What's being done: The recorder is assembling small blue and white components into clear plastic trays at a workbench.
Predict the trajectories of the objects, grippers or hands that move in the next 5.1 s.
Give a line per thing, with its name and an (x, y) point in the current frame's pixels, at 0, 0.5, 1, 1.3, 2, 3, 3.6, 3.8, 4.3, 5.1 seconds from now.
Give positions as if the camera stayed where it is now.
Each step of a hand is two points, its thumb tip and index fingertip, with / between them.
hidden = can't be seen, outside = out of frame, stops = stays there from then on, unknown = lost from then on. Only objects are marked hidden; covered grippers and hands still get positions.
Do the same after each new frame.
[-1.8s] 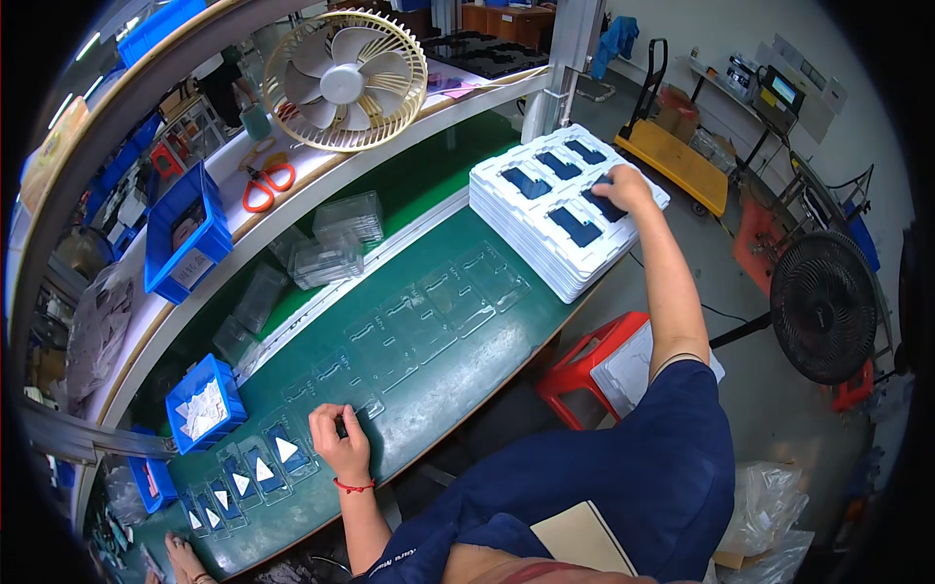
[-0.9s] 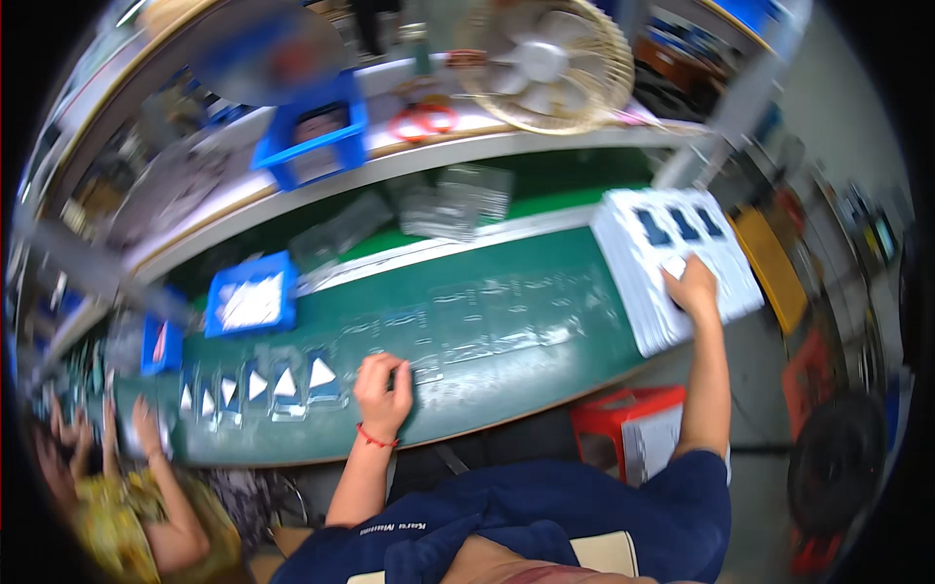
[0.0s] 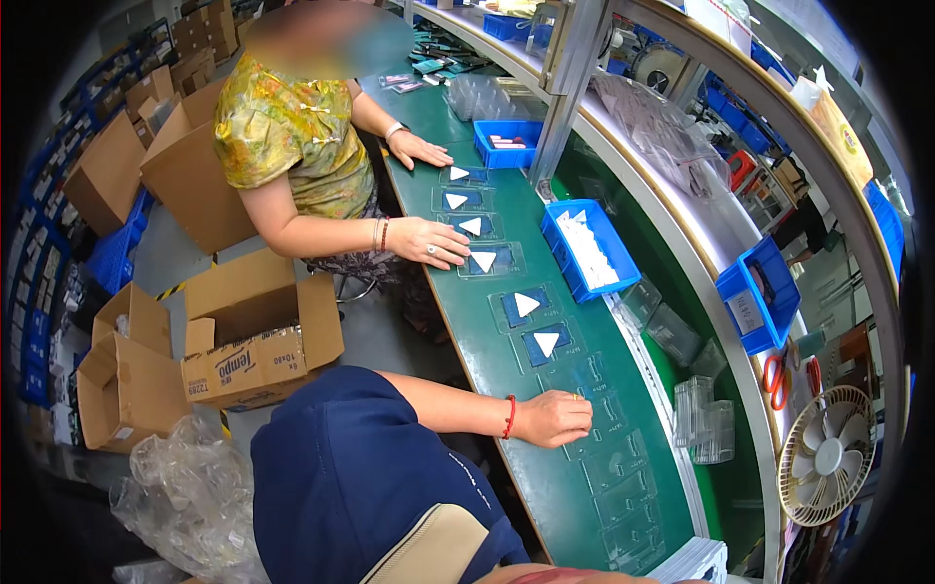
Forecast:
stack of dark blue plates: hidden hidden outside outside outside (573, 426) (527, 367) (545, 388) (557, 398) (586, 433)
left hand: (583, 435)/(580, 431) (584, 438)/(582, 434) (574, 431)/(573, 429) (578, 430)/(575, 429) (581, 438)/(579, 436) (570, 445)/(591, 430) (521, 387)/(541, 365) (538, 410)/(556, 392) (551, 419)/(571, 399) (583, 444)/(596, 430)
right hand: outside (723, 578)/(735, 583) outside outside (710, 577)/(720, 582) (590, 425)/(616, 408) (582, 380)/(604, 377) (562, 401)/(583, 386) (590, 422)/(623, 417) (609, 456)/(634, 452)

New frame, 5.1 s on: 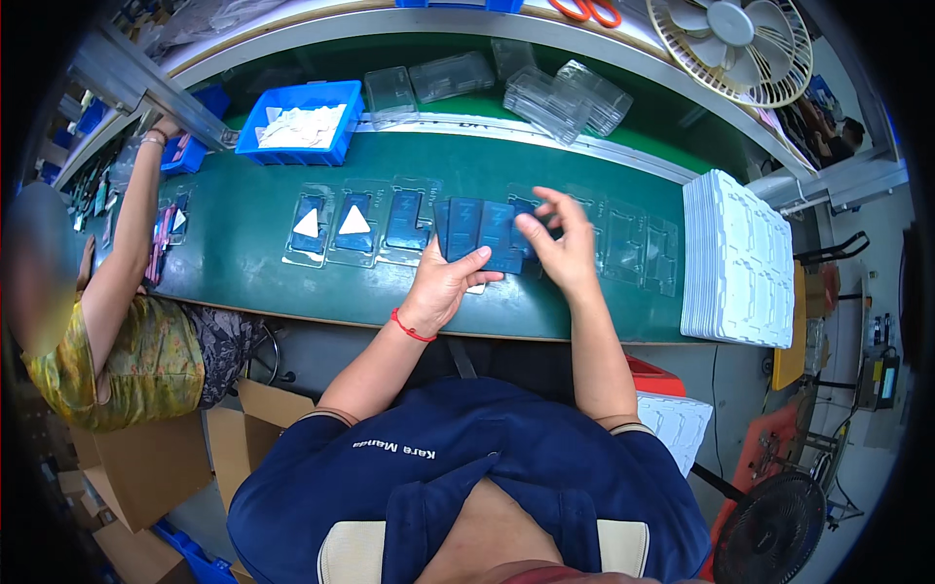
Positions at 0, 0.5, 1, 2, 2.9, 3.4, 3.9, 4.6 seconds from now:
stack of dark blue plates: (476, 234) (499, 231) (513, 235) hidden hidden hidden hidden hidden
bunch of white triangular picks: hidden hidden hidden hidden hidden (310, 120) (333, 179) (308, 250)
clear plastic tray: (660, 257) (660, 257) (660, 257) (657, 248) (573, 220) stops
clear plastic tray: (523, 223) (523, 223) (523, 223) (518, 225) (417, 226) stops
clear plastic tray: (462, 234) (462, 234) (462, 234) (455, 241) (366, 232) stops
left hand: (484, 245)/(481, 221) (500, 239)/(510, 218) (528, 243)/(525, 214) (536, 279)/(533, 227) (334, 137)/(329, 117) (318, 107)/(318, 105) (322, 174)/(334, 169) (302, 245)/(307, 240)
right hand: (519, 223)/(535, 195) (574, 220)/(594, 199) (623, 234)/(643, 221) (627, 255)/(657, 230) unknown

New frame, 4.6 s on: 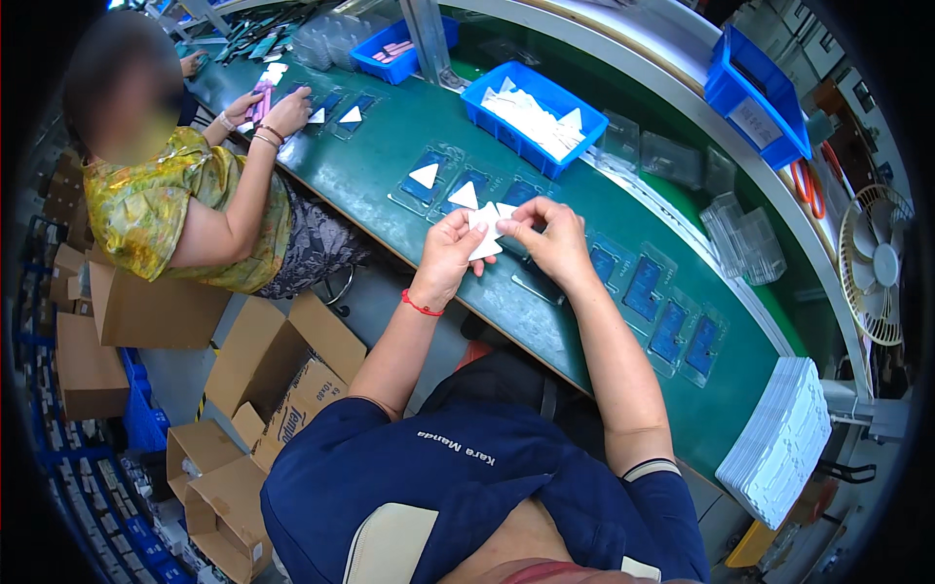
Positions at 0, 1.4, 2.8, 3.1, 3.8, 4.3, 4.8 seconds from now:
bunch of white triangular picks: (486, 231) (583, 275) (622, 342) (632, 349) hidden hidden hidden
clear plastic tray: (703, 347) (703, 347) (703, 347) (703, 347) (705, 340) (697, 334) (657, 328)
clear plastic tray: (668, 333) (668, 333) (668, 333) (668, 333) (668, 333) (666, 314) (622, 307)
clear plastic tray: (643, 288) (643, 288) (643, 288) (643, 288) (643, 288) (643, 288) (580, 284)
clear plastic tray: (600, 266) (600, 266) (600, 266) (600, 266) (600, 266) (587, 277) (487, 234)
clear plastic tray: (519, 196) (519, 196) (519, 196) (519, 196) (519, 196) (519, 196) (468, 181)
clear plastic tray: (463, 196) (463, 196) (463, 196) (463, 196) (463, 196) (463, 196) (431, 164)
clear plastic tray: (424, 178) (424, 178) (424, 178) (424, 178) (424, 178) (424, 178) (391, 153)
left hand: (485, 223)/(490, 221) (584, 268)/(585, 264) (626, 347)/(643, 305) (636, 355)/(651, 316) (585, 140)/(578, 120) (620, 340)/(615, 301) (452, 172)/(409, 149)
right hand: (508, 222)/(523, 218) (595, 282)/(602, 272) (685, 323)/(683, 319) (652, 333)/(650, 327) (645, 366)/(682, 324) (653, 354)/(680, 317) (602, 349)/(636, 314)

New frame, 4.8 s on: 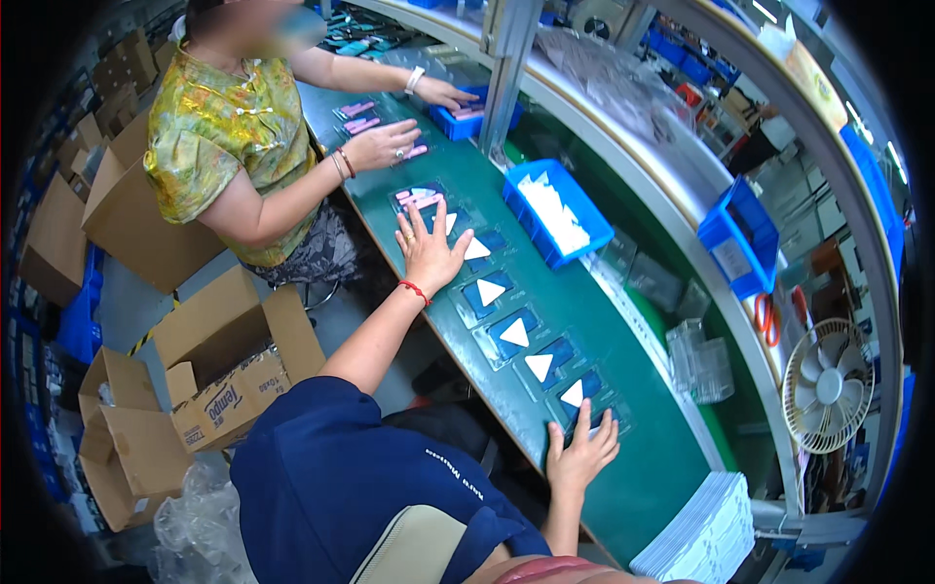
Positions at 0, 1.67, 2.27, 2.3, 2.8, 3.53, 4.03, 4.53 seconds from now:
white molded tray: (709, 537) (709, 537) (713, 538) (714, 540) (715, 543) outside outside outside
clear plastic tray: (605, 419) (582, 399) stops
clear plastic tray: (579, 393) (553, 358) stops
clear plastic tray: (548, 364) (518, 328) stops
clear plastic tray: (481, 248) (455, 218) stops
clear plastic tray: (447, 222) (432, 194) stops
clear plastic tray: (419, 199) (416, 170) stops
left hand: (471, 236)/(442, 201) (458, 228)/(431, 197) (491, 494)/(500, 490) (490, 492)/(500, 489) (488, 494)/(498, 491) (487, 476)/(493, 482) (480, 464)/(497, 476) (486, 466)/(497, 480)
right hand: (551, 427)/(589, 403) (550, 405)/(586, 387) (688, 532)/(717, 526) (690, 532)/(717, 528) (698, 540)/(721, 539) outside outside outside

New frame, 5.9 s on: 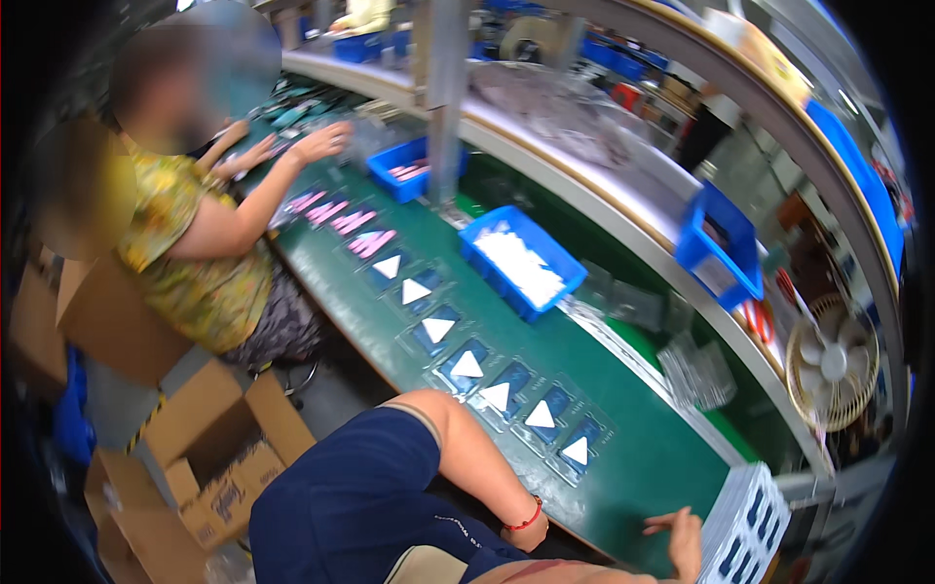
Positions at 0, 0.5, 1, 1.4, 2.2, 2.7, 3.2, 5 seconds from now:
right hand: (682, 504)/(653, 525) (719, 453)/(724, 453) (708, 439)/(725, 440) (716, 445)/(728, 447) stops

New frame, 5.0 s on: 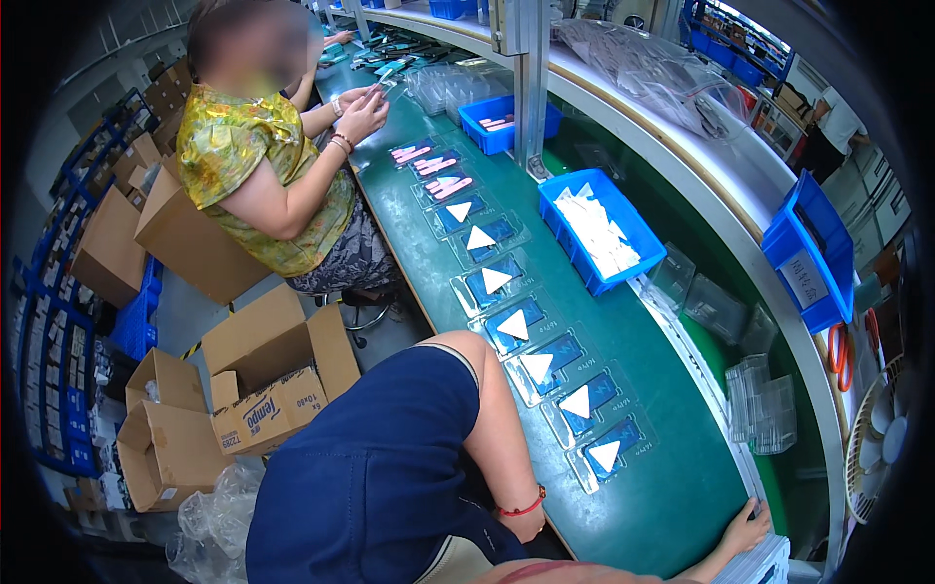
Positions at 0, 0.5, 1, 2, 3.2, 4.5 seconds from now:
right hand: (755, 503)/(767, 506) (755, 503)/(766, 507) (755, 503)/(767, 507) (753, 505)/(765, 509) (742, 500)/(755, 504) outside

